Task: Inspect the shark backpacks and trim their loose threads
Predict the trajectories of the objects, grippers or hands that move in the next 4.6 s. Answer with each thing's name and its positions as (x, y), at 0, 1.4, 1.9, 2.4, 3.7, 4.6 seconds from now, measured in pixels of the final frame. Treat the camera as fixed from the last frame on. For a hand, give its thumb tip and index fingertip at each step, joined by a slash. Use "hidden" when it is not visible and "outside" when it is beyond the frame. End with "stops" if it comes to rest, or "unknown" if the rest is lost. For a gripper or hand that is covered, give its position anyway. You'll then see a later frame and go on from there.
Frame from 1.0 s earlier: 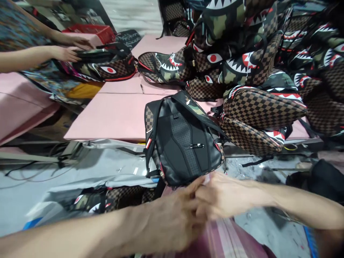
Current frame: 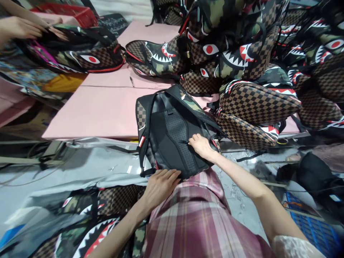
small black thread snips: (187, 142) (224, 138) (224, 138) (219, 135) (217, 146) (213, 145)
left hand: (179, 179)/(181, 174) (151, 169)/(150, 179) (155, 174)/(153, 180) (152, 173)/(150, 181) (159, 165)/(156, 171) (160, 171)/(158, 168)
right hand: (191, 144)/(191, 144) (216, 138)/(221, 143) (217, 143)/(222, 146) (217, 143)/(222, 146) (214, 143)/(222, 145) (214, 141)/(220, 144)

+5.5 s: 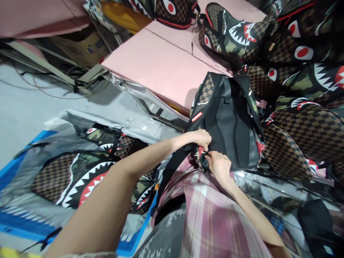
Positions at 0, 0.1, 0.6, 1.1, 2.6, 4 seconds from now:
left hand: (206, 151)/(204, 149) (206, 151)/(204, 149) (207, 151)/(203, 149) (206, 150)/(202, 148) (206, 150)/(202, 148) (198, 156)/(199, 152)
right hand: (208, 156)/(210, 156) (207, 156)/(209, 156) (208, 156)/(210, 158) (207, 156)/(209, 158) (207, 156)/(209, 156) (215, 158)/(215, 152)

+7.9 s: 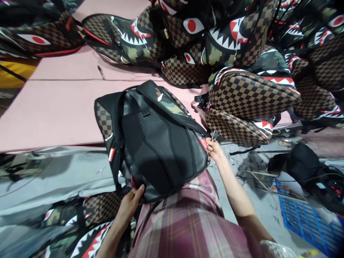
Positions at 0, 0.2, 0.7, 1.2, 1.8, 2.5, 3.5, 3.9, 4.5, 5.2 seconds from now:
checkered camo shark backpack: (155, 142) (152, 139) (152, 135) (149, 133) (151, 134) stops
small black thread snips: (214, 136) (213, 135) (219, 156) (212, 154) (212, 154) (213, 153) (213, 153) (214, 152) stops
left hand: (144, 189)/(141, 199) (156, 186)/(154, 188) (207, 144)/(204, 144) (208, 142)/(205, 143) stops
right hand: (204, 139)/(209, 143) (205, 139)/(207, 142) (215, 158)/(214, 163) (211, 156)/(211, 163) (211, 156)/(210, 162) (212, 154)/(211, 160) (212, 155)/(211, 160) (211, 152)/(211, 158) (214, 151)/(213, 148) (214, 151)/(213, 149)

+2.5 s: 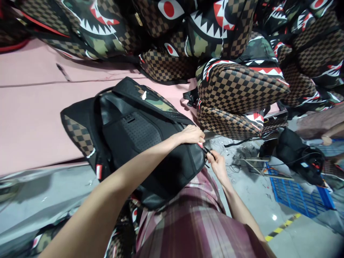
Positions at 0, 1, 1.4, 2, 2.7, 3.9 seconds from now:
small black thread snips: (209, 152) (210, 152) (210, 151) (211, 148) (209, 149) (216, 151)
left hand: (203, 141)/(199, 142) (204, 140)/(199, 142) (204, 140)/(199, 142) (204, 140)/(199, 142) (204, 140)/(199, 143) (183, 154)/(194, 149)
right hand: (208, 154)/(208, 160) (208, 154)/(207, 160) (207, 152)/(208, 158) (210, 151)/(209, 147) (210, 151)/(209, 148) (212, 154)/(213, 148)

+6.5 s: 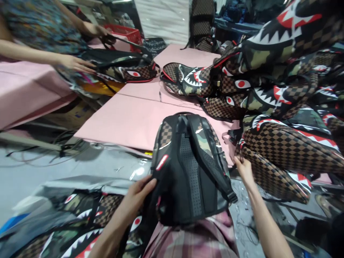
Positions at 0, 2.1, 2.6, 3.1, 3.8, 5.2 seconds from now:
checkered camo shark backpack: (191, 171) hidden (108, 114) stops
checkered camo shark backpack: (282, 37) (282, 37) (282, 37) (278, 53) (208, 102) (188, 148)
small black thread snips: (240, 156) (251, 157) hidden hidden hidden (233, 173)
right hand: (233, 159)/(232, 162) (254, 153)/(246, 151) outside (302, 48)/(304, 53) (278, 130)/(276, 125) (231, 173)/(228, 168)

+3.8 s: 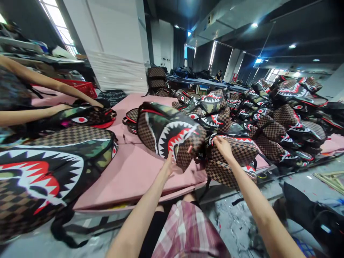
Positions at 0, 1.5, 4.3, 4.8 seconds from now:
checkered camo shark backpack: (171, 133) (161, 179) hidden (171, 204)
small black thread snips: hidden (203, 180) (224, 194) (200, 207)
left hand: (170, 152)/(174, 156) (146, 173)/(140, 184) unknown
right hand: (214, 139)/(215, 136) (201, 180)/(199, 179) (228, 199)/(221, 192) (203, 205)/(197, 205)

